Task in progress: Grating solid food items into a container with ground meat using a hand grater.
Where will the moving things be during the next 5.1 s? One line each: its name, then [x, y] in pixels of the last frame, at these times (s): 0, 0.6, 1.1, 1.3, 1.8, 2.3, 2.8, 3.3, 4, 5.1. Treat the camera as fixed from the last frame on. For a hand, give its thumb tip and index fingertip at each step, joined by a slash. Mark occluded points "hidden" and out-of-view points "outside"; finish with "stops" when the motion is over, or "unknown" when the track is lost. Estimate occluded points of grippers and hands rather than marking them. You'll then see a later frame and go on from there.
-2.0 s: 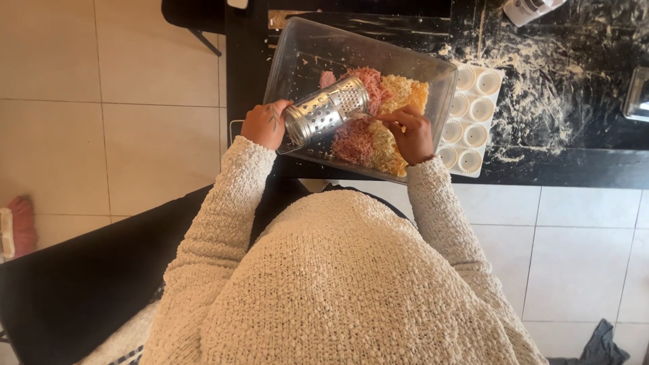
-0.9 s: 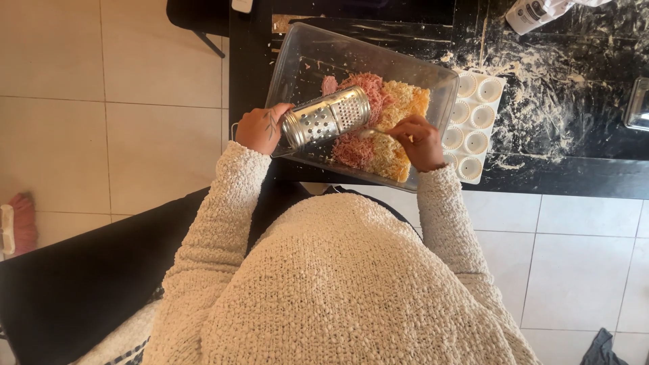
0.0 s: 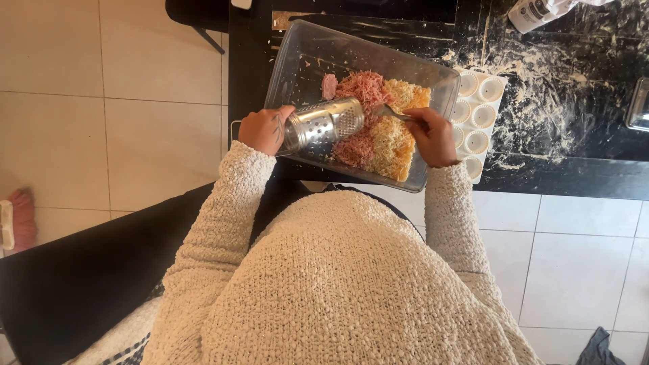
cylindrical metal grater: [323, 125] [318, 120] [313, 112] [310, 110] [308, 113] [310, 112] [309, 113] [315, 117] [323, 121] [321, 121]
metal fork: [401, 116] [390, 133] [397, 135] [405, 145] [399, 166] [398, 167] [398, 167] [398, 167] hidden hidden
pink chunk of ham: [329, 86] [329, 86] [329, 86] [329, 86] [329, 86] [329, 86] [337, 82] [348, 73] [349, 97] [353, 104]
left hand: [286, 116]/[295, 109] [289, 110]/[286, 117] [287, 111]/[280, 98] [282, 111]/[274, 102] [279, 109]/[275, 106] [281, 118]/[276, 113] [283, 119]/[279, 114] [290, 121]/[289, 115] stops
right hand: [410, 120]/[408, 112] [396, 135]/[396, 131] [401, 137]/[404, 138] [409, 147]/[412, 145] [399, 167]/[403, 168] [354, 76]/[349, 70] [346, 89]/[336, 79] [350, 79]/[355, 69] [347, 105]/[348, 92] [358, 113]/[350, 104]

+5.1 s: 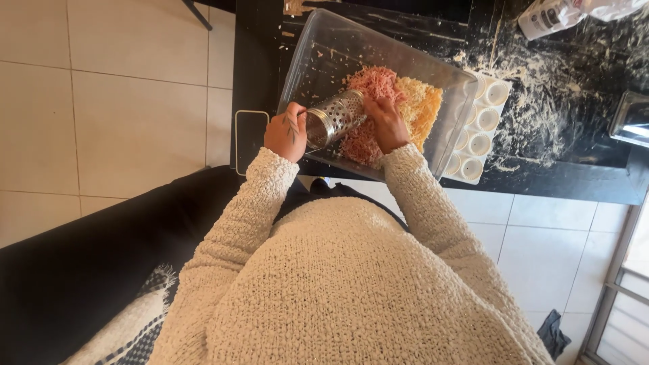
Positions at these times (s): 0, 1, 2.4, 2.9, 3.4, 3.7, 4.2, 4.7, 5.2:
pink chunk of ham: [367, 103] [354, 106] [365, 114] [355, 114] [357, 104] [374, 96] [363, 111] [353, 111] [359, 107]
right hand: [368, 112]/[361, 102] [362, 109]/[350, 101] [373, 112]/[370, 102] [354, 115]/[353, 110] [357, 102]/[356, 98] [388, 89]/[387, 80] [372, 105]/[367, 95] [360, 110]/[354, 105] [365, 107]/[359, 105]

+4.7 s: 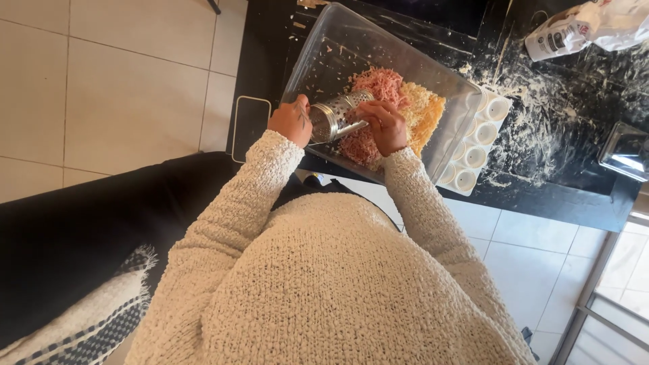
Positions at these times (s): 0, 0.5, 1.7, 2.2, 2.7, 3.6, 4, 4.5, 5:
pink chunk of ham: [362, 109] [367, 107] [365, 112] [384, 108] [355, 107] [393, 109] [383, 108] [366, 106] [363, 100]
left hand: [305, 110]/[305, 112] [305, 108]/[306, 110] [306, 108]/[303, 112] [303, 111]/[302, 113] [304, 112]/[302, 113] [312, 110]/[307, 114] [317, 112]/[315, 104] stops
right hand: [367, 111]/[362, 105] [372, 109]/[366, 106] [370, 110]/[365, 108] [386, 106]/[385, 102] [358, 107]/[355, 102] [394, 106]/[395, 97] [388, 107]/[385, 102] [367, 108]/[366, 100] [369, 101]/[364, 96]

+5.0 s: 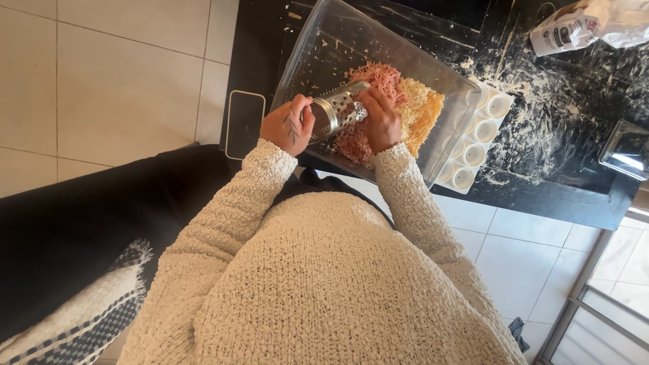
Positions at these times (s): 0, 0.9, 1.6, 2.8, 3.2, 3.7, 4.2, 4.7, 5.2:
pink chunk of ham: [361, 96] [388, 95] [365, 99] [374, 96] [361, 97] [380, 89] [357, 100] [369, 97] [359, 97]
right hand: [367, 97]/[362, 92] [395, 94]/[399, 87] [359, 104]/[369, 91] [375, 93]/[378, 89] [362, 97]/[362, 87] [382, 85]/[381, 81] [358, 98]/[357, 91] [373, 91]/[371, 86] [359, 97]/[357, 89]

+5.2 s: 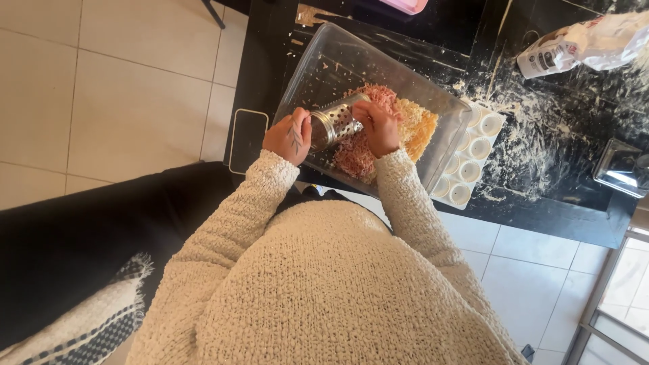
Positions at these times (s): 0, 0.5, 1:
pink chunk of ham: [359, 109] [368, 106] [371, 103]
right hand: [359, 110]/[358, 102] [371, 105]/[366, 100] [371, 104]/[372, 94]

